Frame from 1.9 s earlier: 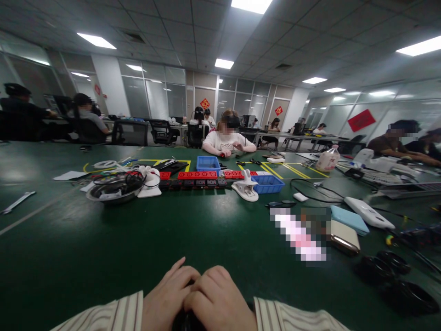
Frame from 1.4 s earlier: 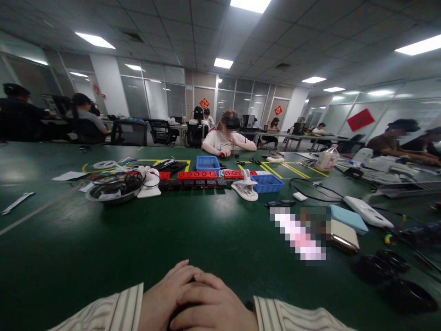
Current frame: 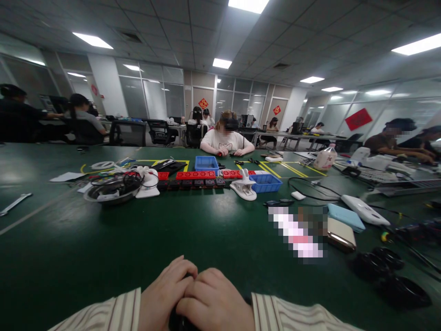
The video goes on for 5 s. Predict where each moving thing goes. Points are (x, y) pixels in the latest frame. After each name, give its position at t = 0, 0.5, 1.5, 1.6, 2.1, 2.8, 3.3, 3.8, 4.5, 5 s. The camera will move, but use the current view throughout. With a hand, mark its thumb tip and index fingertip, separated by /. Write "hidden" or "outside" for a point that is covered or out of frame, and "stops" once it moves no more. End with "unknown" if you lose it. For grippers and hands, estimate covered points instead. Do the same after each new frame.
left hand: outside/(198, 298) outside/(207, 292) outside/(205, 291) outside/(204, 284) outside/(196, 313) outside/(202, 300) outside/(202, 300) outside/(200, 308) outside/(204, 290) outside/(201, 307)
right hand: outside/(177, 310) outside outside/(172, 322) outside/(174, 307) outside/(175, 327) (177, 330)/(183, 307) outside outside/(179, 313) outside/(179, 301) outside

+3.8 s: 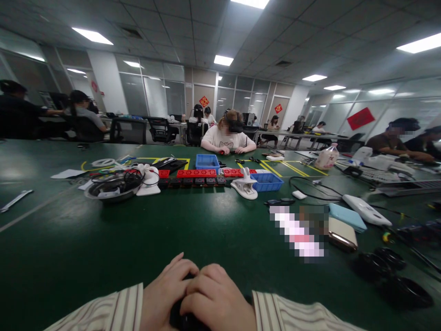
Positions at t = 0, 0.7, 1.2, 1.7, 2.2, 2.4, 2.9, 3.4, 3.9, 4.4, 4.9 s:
left hand: outside/(201, 306) outside/(205, 289) outside/(202, 305) outside/(203, 301) outside/(207, 292) outside/(206, 276) outside/(202, 312) outside/(209, 286) outside/(198, 310) outside/(209, 289) outside/(205, 310)
right hand: outside/(180, 311) outside/(180, 299) outside outside/(185, 301) outside outside/(175, 313) outside/(176, 327) outside/(174, 316) outside (185, 330)/(179, 306) outside

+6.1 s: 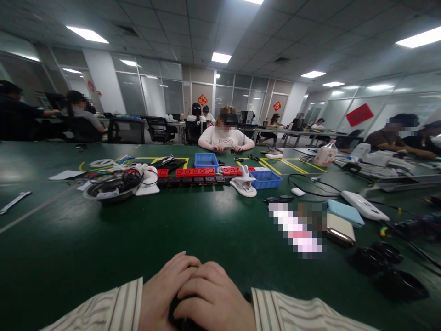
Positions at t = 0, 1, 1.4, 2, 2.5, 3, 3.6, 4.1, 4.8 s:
black plastic ring nut: hidden (187, 320) (188, 316) (191, 311) (190, 313) (189, 314) (189, 314) (189, 315) (193, 303)
left hand: outside/(205, 285) outside/(208, 283) outside/(203, 301) outside/(205, 286) outside/(202, 303) outside/(200, 299) outside/(206, 293) outside/(202, 297) outside/(205, 281)
right hand: outside/(174, 313) (176, 330)/(177, 309) (175, 325)/(179, 311) outside/(185, 297) outside/(175, 330) (185, 316)/(186, 300) outside (180, 327)/(183, 304) outside/(182, 292)

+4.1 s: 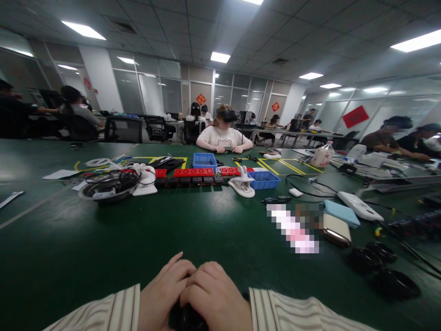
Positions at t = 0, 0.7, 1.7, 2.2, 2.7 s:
black plastic ring nut: (187, 316) (191, 305) (217, 245) (218, 253) (218, 253)
black threaded cylindrical fitting: hidden (191, 322) (195, 279) (328, 326) outside
left hand: outside/(200, 298) outside/(203, 282) (191, 303)/(200, 260) (181, 258)/(186, 231) (182, 259)/(188, 238)
right hand: (178, 330)/(181, 306) outside/(180, 294) (203, 252)/(219, 242) (185, 305)/(179, 277) outside

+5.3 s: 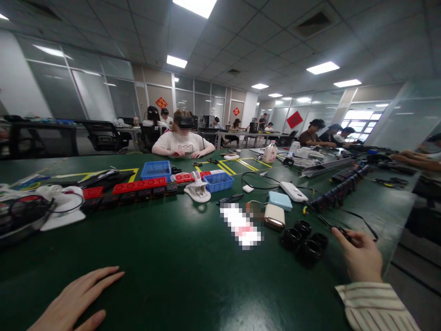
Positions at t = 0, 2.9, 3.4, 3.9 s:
black plastic ring nut: (350, 238) (316, 244) stops
left hand: (102, 304)/(121, 275) outside unknown
right hand: (331, 229)/(342, 236) outside unknown

